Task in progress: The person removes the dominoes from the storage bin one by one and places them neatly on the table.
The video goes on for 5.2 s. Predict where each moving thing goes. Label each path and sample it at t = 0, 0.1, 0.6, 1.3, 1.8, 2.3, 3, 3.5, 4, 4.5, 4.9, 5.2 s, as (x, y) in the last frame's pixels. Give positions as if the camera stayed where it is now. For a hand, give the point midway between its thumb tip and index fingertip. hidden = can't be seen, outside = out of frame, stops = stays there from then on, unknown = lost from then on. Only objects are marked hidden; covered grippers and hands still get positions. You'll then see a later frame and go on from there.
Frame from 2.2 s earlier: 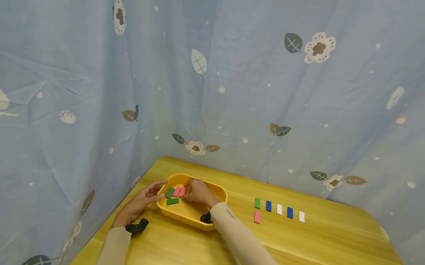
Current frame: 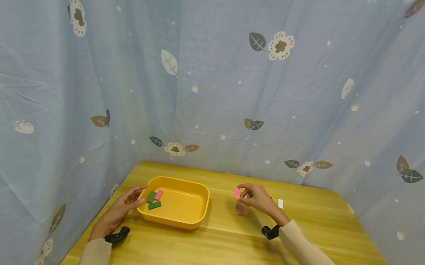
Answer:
pink domino: (237, 193) (240, 195) (250, 203) (251, 210) stops
right hand: (235, 194) (238, 196) (248, 204) (249, 211) (248, 212) (246, 202) (219, 189) (197, 186) (185, 184) (177, 183) (171, 184) (167, 188)

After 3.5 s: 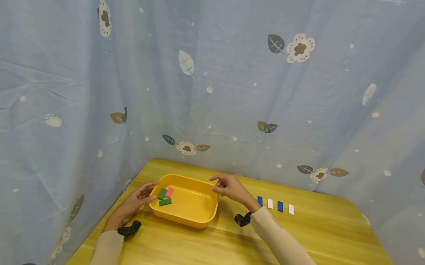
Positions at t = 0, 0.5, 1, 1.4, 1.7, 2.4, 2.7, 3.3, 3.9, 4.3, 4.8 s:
right hand: (208, 186) (196, 183) (188, 182) (182, 182) (178, 186) (173, 191) (172, 192) (170, 193) stops

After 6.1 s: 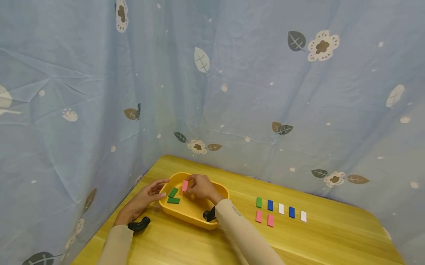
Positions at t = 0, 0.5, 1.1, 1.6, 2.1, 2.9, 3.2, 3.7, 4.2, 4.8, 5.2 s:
pink domino: (185, 185) (198, 181) (221, 187) (241, 192) (261, 201) (281, 218) (283, 222) stops
right hand: (183, 187) (195, 183) (217, 188) (238, 191) (258, 202) (278, 219) (280, 222) (281, 225) (280, 223) (271, 211) (253, 199)

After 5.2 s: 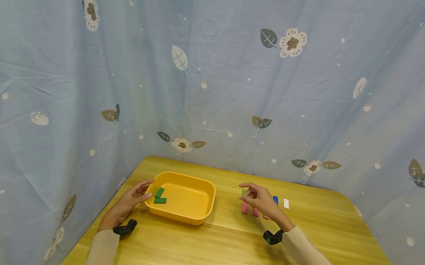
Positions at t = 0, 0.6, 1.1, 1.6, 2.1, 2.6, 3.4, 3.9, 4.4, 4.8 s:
green domino: (160, 200) (160, 200) (160, 200) (160, 200) (160, 200) (160, 201) (168, 198) (168, 199) (170, 195) (176, 191)
right hand: (237, 193) (210, 186) (185, 191) (167, 198) (161, 197) (160, 203) (172, 208) (166, 201) (168, 197) (174, 192)

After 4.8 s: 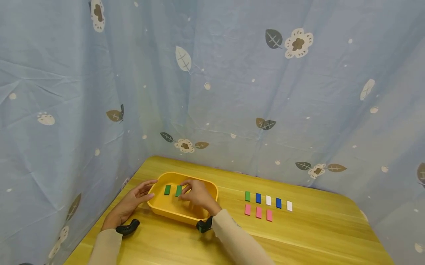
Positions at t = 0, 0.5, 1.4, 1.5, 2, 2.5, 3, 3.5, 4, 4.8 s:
green domino: (179, 191) (194, 189) (229, 191) (233, 192) (253, 198) (271, 208) (280, 215) (281, 216) stops
right hand: (176, 193) (191, 190) (227, 192) (231, 193) (251, 199) (269, 209) (278, 216) (279, 217) (281, 211) (250, 186)

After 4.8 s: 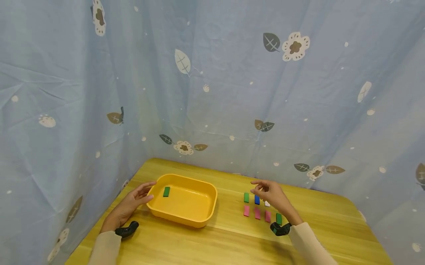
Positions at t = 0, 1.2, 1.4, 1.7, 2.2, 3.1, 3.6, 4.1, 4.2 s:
right hand: (249, 187) (191, 179) (186, 179) (181, 181) (172, 186) (168, 193) stops

